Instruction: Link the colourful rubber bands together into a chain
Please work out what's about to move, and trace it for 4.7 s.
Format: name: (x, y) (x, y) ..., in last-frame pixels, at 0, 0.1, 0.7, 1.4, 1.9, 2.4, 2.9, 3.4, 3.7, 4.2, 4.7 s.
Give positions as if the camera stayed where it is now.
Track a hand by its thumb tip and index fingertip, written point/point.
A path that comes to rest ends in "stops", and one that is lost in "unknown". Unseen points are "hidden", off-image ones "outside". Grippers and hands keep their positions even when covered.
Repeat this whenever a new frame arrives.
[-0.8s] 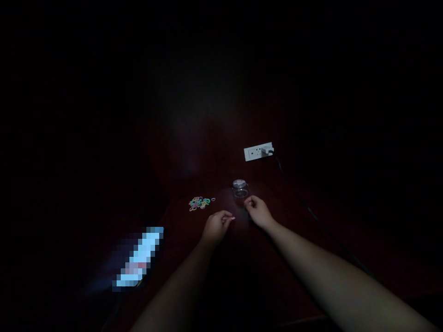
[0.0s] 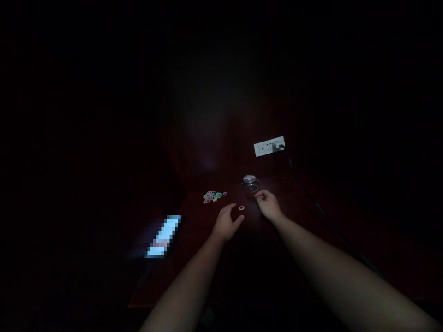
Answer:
pink rubber band: hidden hidden hidden (208, 200) (226, 202) (209, 203) hidden hidden hidden (208, 204) (208, 204)
left hand: (242, 217)/(236, 205) (237, 214)/(230, 205) (224, 201)/(217, 197) (213, 200)/(212, 197) (225, 203)/(225, 203) (210, 203)/(208, 204) (219, 201)/(219, 196) (218, 199)/(217, 199) (214, 197)/(213, 197) (232, 205)/(232, 204) (239, 208)/(237, 207)
right hand: (258, 198)/(256, 198) (258, 198)/(256, 198) (257, 199)/(255, 199) (257, 199)/(255, 199) (249, 211)/(240, 208) (248, 210)/(243, 209) (248, 209)/(244, 207) (247, 209)/(245, 208) (247, 209)/(245, 209) (249, 210)/(247, 210) (248, 215)/(246, 214)

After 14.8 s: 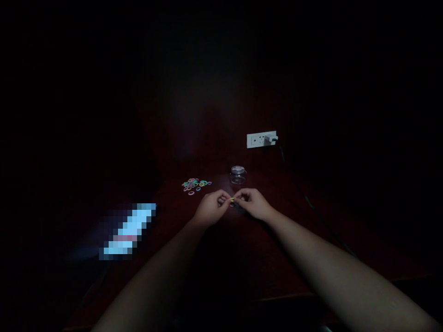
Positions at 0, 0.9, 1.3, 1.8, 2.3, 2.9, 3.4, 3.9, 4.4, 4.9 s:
yellow rubber band: (232, 200) (232, 201) (233, 203) (234, 208) (236, 216) stops
left hand: (231, 201)/(232, 202) (231, 200)/(231, 205) (231, 202)/(231, 203) (233, 206)/(234, 208) (233, 215)/(234, 217) (235, 217)/(235, 219) (234, 216)/(234, 219) (236, 224)/(233, 222) (234, 221)/(233, 221) (234, 220)/(233, 219)
right hand: (234, 201)/(232, 201) (234, 200)/(235, 203) (234, 202)/(236, 205) (233, 207)/(235, 208) (236, 217)/(237, 219) (238, 220)/(237, 220) (238, 220)/(237, 221) (234, 223)/(236, 224) (237, 225)/(237, 223) (236, 222)/(237, 218)

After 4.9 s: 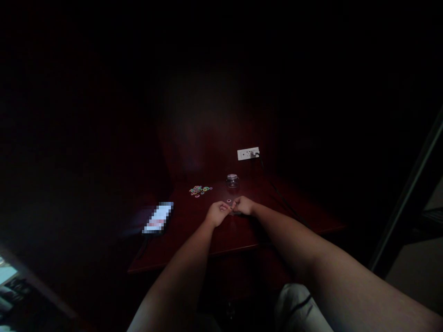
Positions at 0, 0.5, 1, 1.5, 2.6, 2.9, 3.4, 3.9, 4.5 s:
yellow rubber band: (231, 209) (232, 205) (233, 206) (235, 199) (235, 199) (235, 196) (236, 195) (234, 198) (234, 199)
left hand: (231, 211)/(229, 211) (231, 207)/(231, 210) (231, 207)/(232, 209) (233, 199)/(233, 200) (228, 198)/(232, 199) (229, 202)/(232, 199) (234, 208)/(232, 200) (231, 199)/(233, 200) (232, 199)/(233, 202)
right hand: (232, 213)/(233, 210) (234, 209)/(234, 208) (234, 207)/(236, 207) (237, 197)/(238, 198) (236, 197)/(238, 199) (237, 195)/(239, 197) (238, 195)/(239, 196) (235, 198)/(237, 199) (235, 199)/(237, 199)

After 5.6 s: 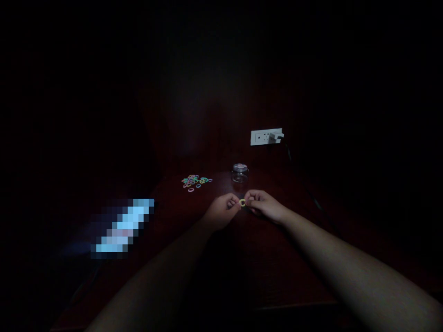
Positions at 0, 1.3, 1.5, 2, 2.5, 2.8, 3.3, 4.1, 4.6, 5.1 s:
blue rubber band: (198, 185) (198, 185) (198, 185) (198, 185) (198, 185) (198, 185) (198, 185) (204, 189) (207, 201) (210, 205)
left hand: (241, 206)/(240, 208) (237, 211)/(238, 202) (239, 214)/(238, 201) (239, 213)/(236, 200) (238, 211)/(236, 201) (238, 211)/(236, 201) (203, 203)/(195, 195) (208, 193)/(207, 191) (206, 202)/(208, 195) (207, 204)/(208, 206)
right hand: (244, 203)/(246, 204) (258, 203)/(255, 202) (252, 208)/(245, 197) (244, 213)/(244, 198) (245, 212)/(246, 198) (245, 213)/(246, 198) (246, 214)/(247, 196) (268, 188)/(265, 182) (230, 220)/(225, 202) (234, 216)/(227, 205)

